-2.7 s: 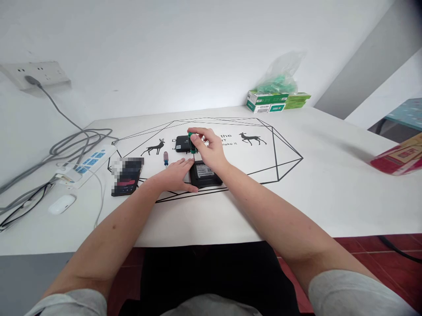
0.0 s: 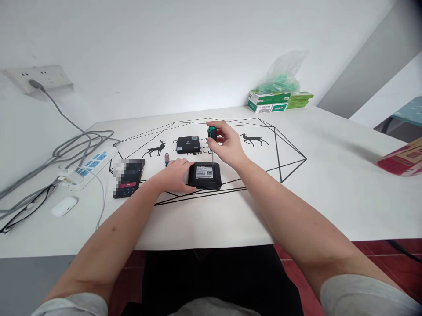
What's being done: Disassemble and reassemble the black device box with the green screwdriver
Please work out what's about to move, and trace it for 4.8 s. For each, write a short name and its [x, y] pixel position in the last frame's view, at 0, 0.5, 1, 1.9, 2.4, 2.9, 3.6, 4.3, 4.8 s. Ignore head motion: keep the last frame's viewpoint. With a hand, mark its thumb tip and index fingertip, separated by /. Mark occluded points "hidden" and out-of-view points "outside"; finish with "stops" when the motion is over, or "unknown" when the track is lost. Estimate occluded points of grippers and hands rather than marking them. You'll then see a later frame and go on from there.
right hand: [209, 140]/[204, 126] [209, 140]/[205, 125] [208, 140]/[205, 126] [209, 135]/[211, 132] [208, 135]/[211, 133] [218, 133]/[210, 129] [210, 136]/[208, 133] [208, 137]/[215, 135] [214, 134]/[208, 134]

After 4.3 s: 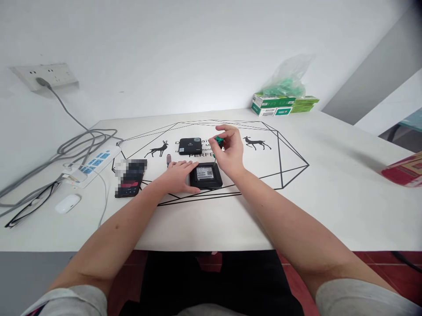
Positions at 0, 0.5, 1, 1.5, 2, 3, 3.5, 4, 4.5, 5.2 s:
green and black screwdriver: [218, 145] [214, 148] [216, 147] [232, 136] [214, 149] [220, 145] [222, 142] [220, 144] [204, 137] [185, 146]
black device box: [206, 176] [205, 177] [206, 178] [208, 165] [205, 154] [215, 147] [221, 152] [213, 144] stops
left hand: [200, 191]/[198, 164] [200, 193]/[198, 163] [198, 194]/[198, 164] [198, 165]/[197, 163] [195, 159]/[198, 154] [199, 171]/[197, 166] [198, 172]/[196, 167] [198, 172]/[196, 168] [170, 166]/[172, 157] [178, 157]/[176, 157]
right hand: [211, 141]/[218, 139] [217, 139]/[211, 138] [211, 140]/[214, 137] [215, 135]/[211, 133] [210, 170]/[204, 136] [218, 160]/[217, 142] [212, 149]/[229, 150] [209, 156]/[222, 146] [195, 148]/[201, 135] [184, 164]/[182, 141]

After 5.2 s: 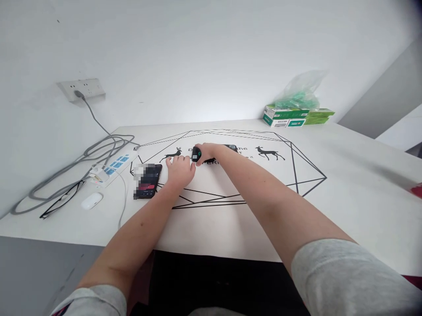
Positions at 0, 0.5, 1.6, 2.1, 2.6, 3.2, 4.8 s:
green and black screwdriver: [198, 153] [212, 156] [234, 159] [225, 154] [224, 157] stops
black device box: [202, 155] [209, 162] [230, 192] [229, 191] [231, 191] [231, 191] hidden
right hand: [197, 170]/[195, 148] [202, 167]/[202, 143] [229, 147]/[227, 157] [219, 141]/[219, 149] unknown

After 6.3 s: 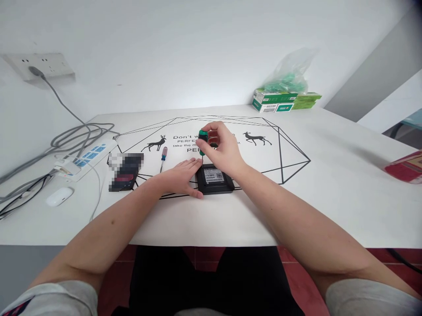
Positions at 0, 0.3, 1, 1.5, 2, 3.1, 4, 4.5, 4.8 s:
green and black screwdriver: [202, 145] [207, 143] [204, 143] [206, 140] [212, 134] [215, 138] [213, 143] stops
black device box: [215, 178] [214, 178] [215, 178] [215, 178] [215, 178] [205, 174] stops
left hand: [206, 200]/[204, 159] [205, 199]/[205, 158] [205, 199]/[204, 159] [205, 193]/[203, 161] [190, 160]/[191, 164] [199, 190]/[204, 164] stops
right hand: [199, 141]/[201, 133] [202, 141]/[204, 129] [200, 143]/[203, 129] [203, 140]/[207, 126] [209, 132]/[217, 118] [210, 136]/[214, 124] [210, 134]/[212, 129] [217, 135]/[210, 133] [216, 128]/[218, 132]

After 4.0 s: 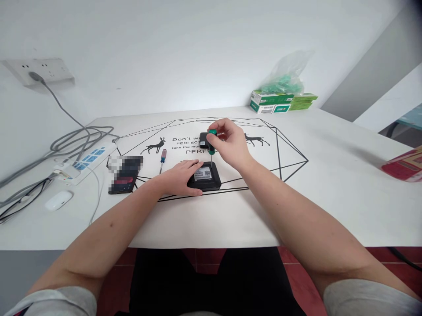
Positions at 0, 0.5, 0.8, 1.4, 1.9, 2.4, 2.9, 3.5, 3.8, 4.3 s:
right hand: [209, 136]/[210, 131] [216, 136]/[209, 134] [214, 130]/[216, 133] [213, 128]/[207, 132] [207, 136]/[218, 130] [220, 131]/[210, 133] [206, 140]/[215, 131] [216, 135]/[211, 132] [207, 142]/[213, 129] [210, 141]/[205, 128]

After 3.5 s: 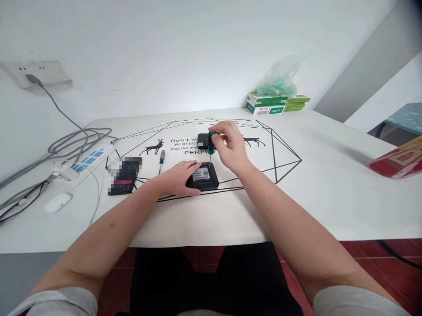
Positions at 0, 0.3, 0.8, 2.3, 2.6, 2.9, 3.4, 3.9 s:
green and black screwdriver: [211, 145] [210, 143] [210, 142] [197, 152] [194, 156] [191, 159] [191, 162] [188, 163]
left hand: [200, 193]/[201, 165] [200, 193]/[201, 165] [200, 193]/[201, 165] [178, 160]/[181, 162] unknown
right hand: [213, 136]/[209, 133] [204, 143]/[211, 131] [208, 142]/[203, 129] [195, 151]/[197, 137] [193, 156]/[193, 142] [191, 160]/[186, 147] [186, 163]/[184, 153] [194, 155]/[179, 152]

